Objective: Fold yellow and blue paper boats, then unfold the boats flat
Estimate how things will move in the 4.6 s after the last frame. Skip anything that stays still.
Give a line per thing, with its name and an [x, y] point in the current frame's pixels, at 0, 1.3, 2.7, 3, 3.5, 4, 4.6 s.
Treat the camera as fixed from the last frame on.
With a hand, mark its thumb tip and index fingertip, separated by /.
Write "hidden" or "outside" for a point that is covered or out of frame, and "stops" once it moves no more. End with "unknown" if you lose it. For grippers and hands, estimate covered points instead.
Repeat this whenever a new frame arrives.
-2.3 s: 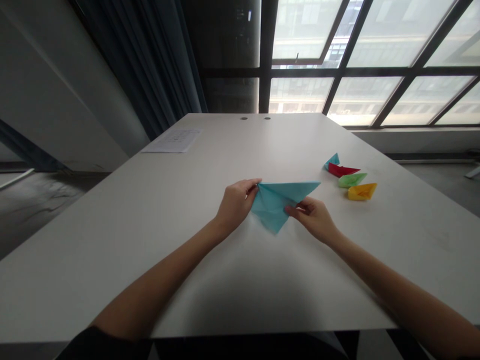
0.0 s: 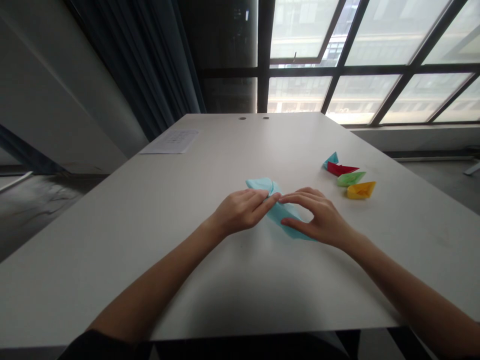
light blue origami paper sheet: [276, 206] [273, 236] [289, 210] [290, 207] [290, 209] [292, 207] [280, 208]
left hand: [266, 205]/[279, 196] [276, 215]/[283, 213] [275, 208]/[273, 203] [274, 208]/[274, 197] [275, 206]/[270, 205] [274, 212]/[271, 208] [283, 219]/[279, 211]
right hand: [285, 221]/[281, 202] [286, 218]/[282, 216] [306, 202]/[306, 206] [312, 199]/[312, 204] [311, 201]/[317, 210] [313, 193]/[320, 207] [290, 219]/[289, 214]

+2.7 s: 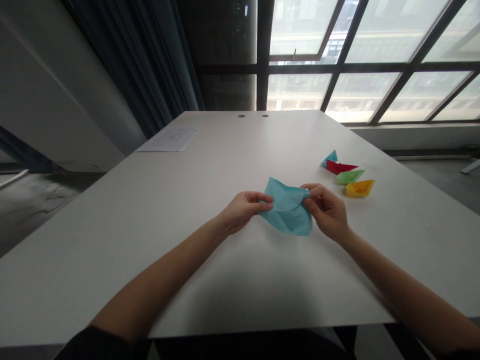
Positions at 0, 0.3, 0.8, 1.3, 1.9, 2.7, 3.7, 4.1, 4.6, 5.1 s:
light blue origami paper sheet: [288, 208] [289, 205] [289, 207] [291, 205] [280, 207] [278, 215] [273, 210] [276, 211] [288, 195] [287, 191]
left hand: [275, 206]/[272, 201] [274, 206]/[273, 195] [275, 204]/[269, 203] [273, 210]/[270, 206] [283, 217]/[278, 209] [276, 200]/[275, 202] [267, 194]/[264, 202] [268, 200]/[265, 204] [249, 181]/[270, 201] [270, 202]/[268, 198]
right hand: [305, 200]/[305, 204] [311, 197]/[311, 202] [310, 199]/[316, 208] [312, 191]/[319, 205] [289, 217]/[288, 212] [284, 207]/[281, 208] [281, 219]/[279, 208] [297, 201]/[296, 197] [300, 196]/[303, 201] [300, 195]/[299, 195]

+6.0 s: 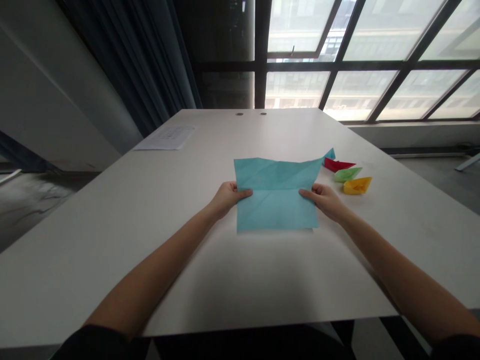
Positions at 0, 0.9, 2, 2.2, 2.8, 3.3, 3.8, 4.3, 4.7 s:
light blue origami paper sheet: [277, 194] [285, 191] [280, 204] [279, 196] [286, 196] [283, 201] stops
left hand: [255, 194]/[254, 190] [242, 185]/[247, 180] [261, 193]/[260, 188] [259, 189]/[258, 186] [269, 199]/[273, 197] [270, 201]/[271, 197] [270, 200]/[272, 198] [272, 203]/[275, 200] [273, 204]/[275, 202]
right hand: [299, 192]/[297, 194] [323, 182]/[310, 183] [295, 195]/[295, 194] [297, 191]/[297, 191] [289, 197]/[290, 194] [292, 197]/[292, 198] [292, 199]/[291, 198] [290, 202]/[287, 202] [289, 206]/[286, 206]

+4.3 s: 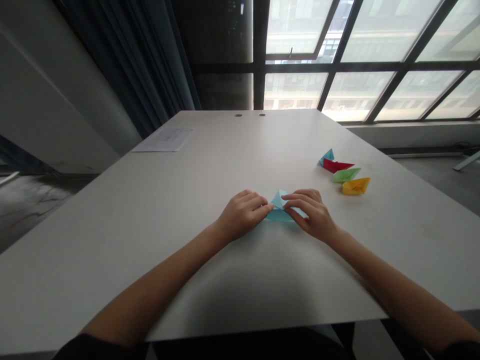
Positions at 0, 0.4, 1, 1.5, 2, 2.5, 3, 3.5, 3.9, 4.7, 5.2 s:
light blue origami paper sheet: [279, 210] [280, 212] [281, 223] [282, 225] [282, 222] [279, 223] [283, 222] [280, 225] [279, 230] [278, 230] [283, 207]
left hand: [270, 212]/[273, 208] [272, 213]/[274, 210] [275, 213]/[276, 209] [274, 214]/[277, 208] [282, 215]/[278, 209] [277, 209]/[276, 207] [281, 215]/[275, 206] [279, 213]/[275, 213] [277, 210]/[277, 212] [280, 212]/[281, 211] [272, 199]/[265, 191]
right hand: [289, 210]/[286, 210] [288, 213]/[285, 214] [289, 210]/[285, 209] [290, 205]/[287, 205] [290, 206]/[284, 205] [289, 207]/[288, 202] [285, 208]/[290, 208] [287, 211]/[293, 210] [289, 213]/[292, 211] [288, 216]/[293, 216] [297, 200]/[299, 203]

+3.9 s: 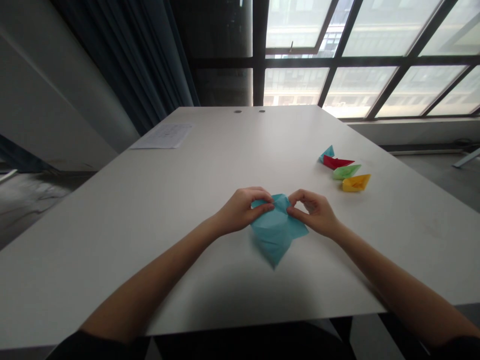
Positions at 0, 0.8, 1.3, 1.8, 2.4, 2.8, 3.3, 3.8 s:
light blue origami paper sheet: [276, 227] [275, 227] [280, 203] [280, 197] [282, 199] [280, 206] [279, 212] [274, 222]
left hand: [275, 206]/[274, 209] [277, 209]/[279, 207] [269, 195]/[262, 187] [261, 189]/[257, 187] [269, 196]/[268, 188] [273, 201]/[275, 190] [278, 208]/[278, 206] [273, 201]/[274, 202]
right hand: [287, 210]/[290, 208] [285, 212]/[291, 212] [295, 196]/[298, 199] [298, 195]/[300, 197] [298, 191]/[302, 191] [292, 197]/[295, 197] [291, 204]/[294, 204] [284, 205]/[287, 200]

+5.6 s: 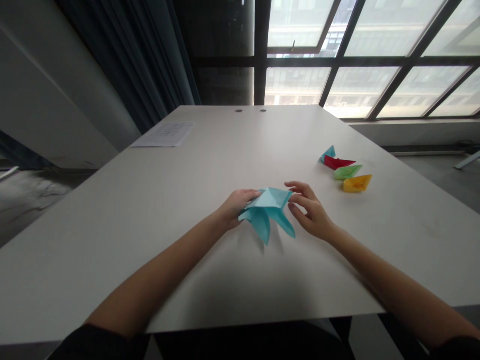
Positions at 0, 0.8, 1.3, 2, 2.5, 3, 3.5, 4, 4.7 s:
light blue origami paper sheet: [269, 209] [276, 212] [263, 205] [261, 197] [261, 204] [254, 183] [258, 188] [262, 186] [267, 199]
left hand: [266, 192]/[266, 197] [270, 198]/[269, 196] [256, 185]/[254, 188] [253, 188]/[244, 192] [259, 193]/[258, 176] [241, 172]/[237, 163] [245, 187]/[244, 180] [251, 209]/[261, 208] [252, 194]/[259, 191]
right hand: [289, 208]/[281, 203] [285, 197]/[287, 196] [270, 194]/[274, 191] [277, 202]/[275, 194] [280, 196]/[278, 195] [275, 189]/[275, 185] [283, 203]/[286, 184] [292, 174]/[290, 164] [278, 184]/[276, 177]

